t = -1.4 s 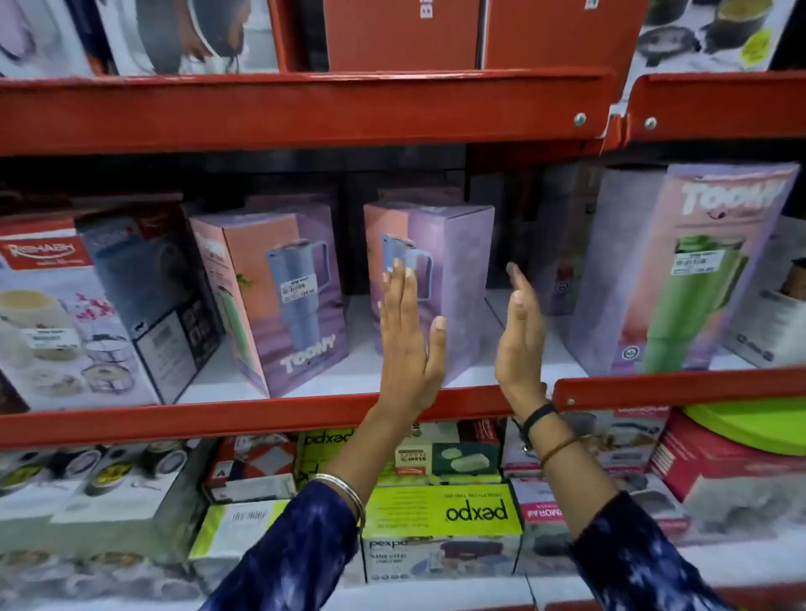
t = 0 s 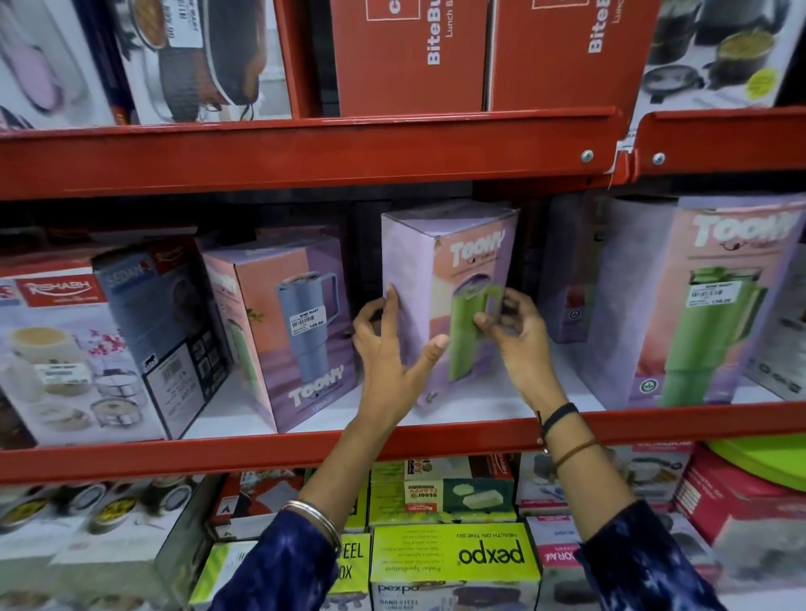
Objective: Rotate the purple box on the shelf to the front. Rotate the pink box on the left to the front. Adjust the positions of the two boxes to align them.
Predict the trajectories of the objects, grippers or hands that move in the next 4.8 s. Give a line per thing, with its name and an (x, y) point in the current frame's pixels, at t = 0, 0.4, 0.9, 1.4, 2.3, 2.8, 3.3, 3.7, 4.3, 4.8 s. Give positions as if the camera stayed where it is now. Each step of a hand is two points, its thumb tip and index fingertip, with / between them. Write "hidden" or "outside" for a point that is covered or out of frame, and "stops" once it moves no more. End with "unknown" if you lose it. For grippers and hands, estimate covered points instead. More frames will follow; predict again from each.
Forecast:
purple Toony tumbler box: (448, 302) (445, 320) stops
pink and purple Toony tumbler box: (283, 328) (283, 328) (283, 328) (283, 328) (268, 323) (271, 327) (273, 326) (275, 327) (265, 342) (260, 350)
left hand: (444, 334)/(391, 281) (410, 334)/(390, 294) (369, 337)/(362, 299) (205, 329)/(200, 301) (156, 318)/(233, 304) (153, 298)/(211, 285) (142, 313)/(213, 287) (160, 340)/(210, 307) (125, 377)/(197, 331) (119, 401)/(191, 348)
right hand: (475, 318)/(490, 292) (480, 329)/(492, 320) (476, 337)/(490, 326) (272, 355)/(311, 315) (228, 356)/(304, 314) (256, 360)/(324, 305) (317, 336)/(332, 299) (335, 329)/(344, 328) (350, 356)/(336, 354) (356, 374)/(332, 365)

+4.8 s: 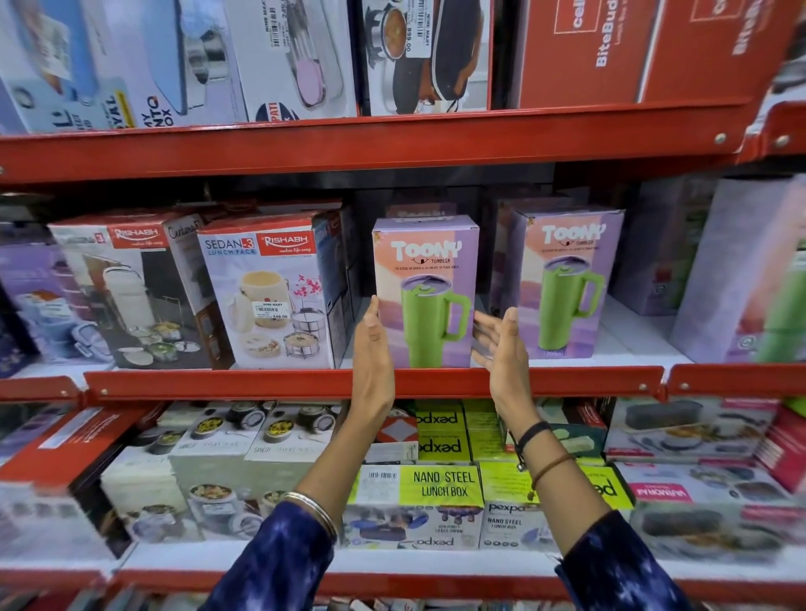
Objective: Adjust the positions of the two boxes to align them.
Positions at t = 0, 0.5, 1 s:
left hand: (375, 313)/(376, 291) (525, 318)/(514, 294) (516, 297)/(513, 285)
right hand: (509, 314)/(475, 312) (646, 300)/(611, 290) (653, 283)/(597, 291)

